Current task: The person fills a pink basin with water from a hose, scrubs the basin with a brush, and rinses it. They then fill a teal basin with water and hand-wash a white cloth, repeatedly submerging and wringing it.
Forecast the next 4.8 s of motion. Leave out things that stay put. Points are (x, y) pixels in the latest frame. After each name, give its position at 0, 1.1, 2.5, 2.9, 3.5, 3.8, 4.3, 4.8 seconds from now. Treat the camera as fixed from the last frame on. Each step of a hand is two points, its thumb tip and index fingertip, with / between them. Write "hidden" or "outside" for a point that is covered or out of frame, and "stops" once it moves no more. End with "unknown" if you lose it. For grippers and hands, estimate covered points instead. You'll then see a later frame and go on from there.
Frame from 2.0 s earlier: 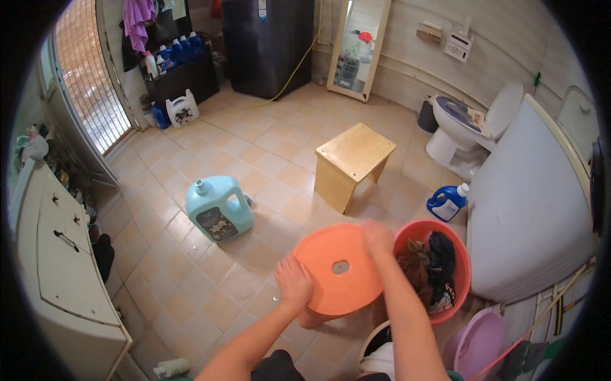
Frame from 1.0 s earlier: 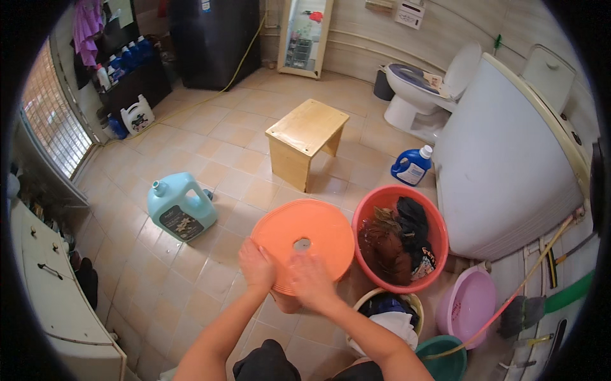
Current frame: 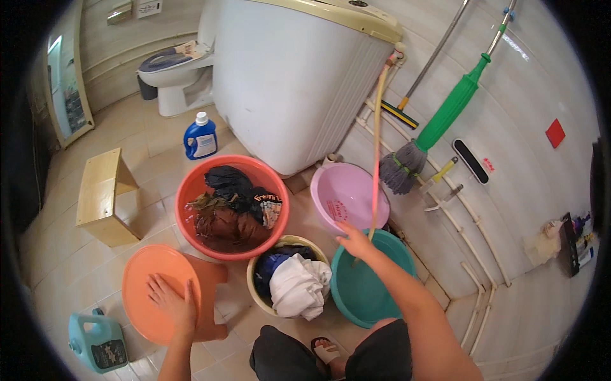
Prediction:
white cloth: (299, 285) (321, 278) (350, 282) (374, 286) (395, 256) (373, 275) (352, 283) (356, 284)
right hand: (338, 238)/(337, 222) (326, 276)/(325, 263) (352, 272)/(351, 269) (386, 276)/(384, 274) (430, 234)/(427, 236) (389, 267)/(390, 258) (350, 281)/(356, 266) (361, 271)/(360, 273)

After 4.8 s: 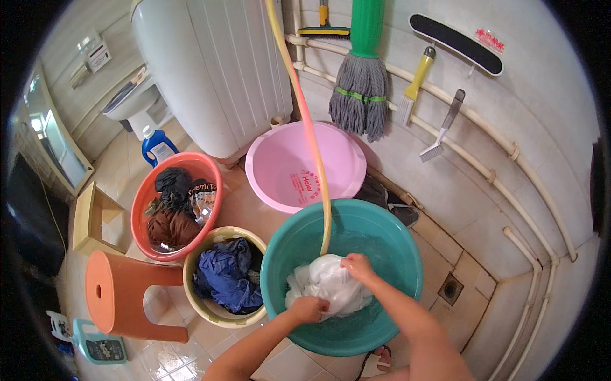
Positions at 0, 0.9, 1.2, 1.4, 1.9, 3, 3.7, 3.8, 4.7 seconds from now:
white cloth: (328, 285) (339, 295) (338, 291) (337, 285) (324, 289) (336, 291) (337, 294) (337, 294) (334, 299)
left hand: (318, 313)/(323, 311) (340, 289)/(323, 267) (324, 284)/(315, 269) (315, 279)/(315, 269) (300, 281)/(299, 265) (333, 291)/(320, 276) (315, 282)/(325, 279) (315, 283)/(324, 280) (335, 290)/(325, 280)
right hand: (341, 263)/(343, 266) (342, 283)/(346, 262) (341, 290)/(336, 269) (340, 285)/(337, 257) (350, 300)/(343, 282) (336, 283)/(337, 266) (306, 314)/(310, 305) (306, 314)/(311, 306) (341, 276)/(343, 263)

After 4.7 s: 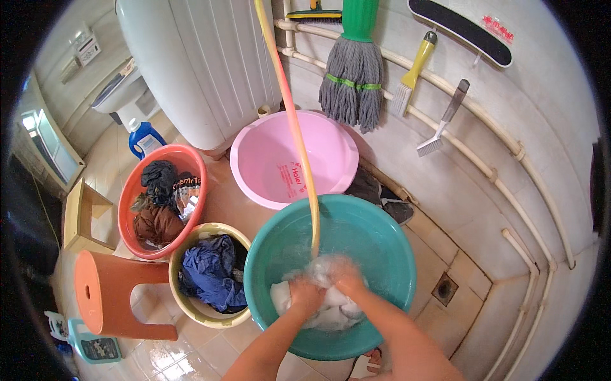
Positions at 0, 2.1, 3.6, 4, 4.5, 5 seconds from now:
white cloth: (323, 297) (326, 293) (327, 290) (319, 293) (305, 108) (330, 282)
left hand: (324, 289)/(314, 278) (302, 262)/(322, 272) (293, 301)/(289, 286) (258, 270)/(261, 267) unknown
right hand: (330, 273)/(332, 259) (300, 297)/(302, 288) (365, 284)/(362, 269) (390, 261)/(388, 256) unknown

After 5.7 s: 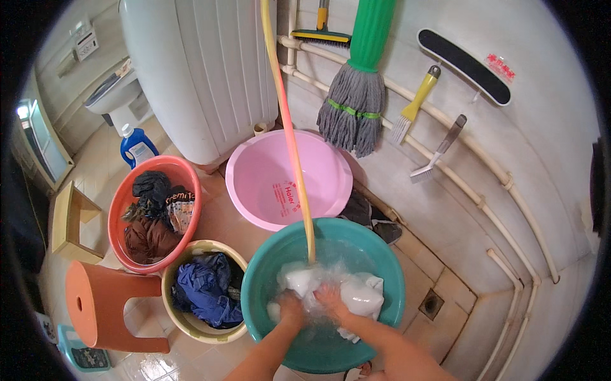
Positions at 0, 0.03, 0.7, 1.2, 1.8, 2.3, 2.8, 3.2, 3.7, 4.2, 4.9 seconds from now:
white cloth: (331, 296) (332, 296) (323, 299) (326, 294) (327, 291) (314, 296) (324, 296) (325, 300) (317, 299) (322, 295) (325, 305)
left hand: (310, 314)/(299, 293) (308, 314)/(300, 294) (282, 303)/(282, 300) (308, 303)/(293, 284) (304, 302)/(302, 299) (344, 306)/(339, 291) (317, 299)/(329, 322) (292, 292)/(326, 288) (320, 302)/(317, 283) (333, 308)/(331, 313) (303, 292)/(320, 289)
right hand: (318, 304)/(314, 289) (318, 305)/(314, 291) (351, 281)/(348, 278) (334, 289)/(342, 269) (320, 300)/(316, 284) (345, 280)/(351, 264) (329, 284)/(340, 264) (317, 318)/(321, 294) (349, 287)/(340, 288) (327, 293)/(336, 280) (291, 341)/(294, 326)

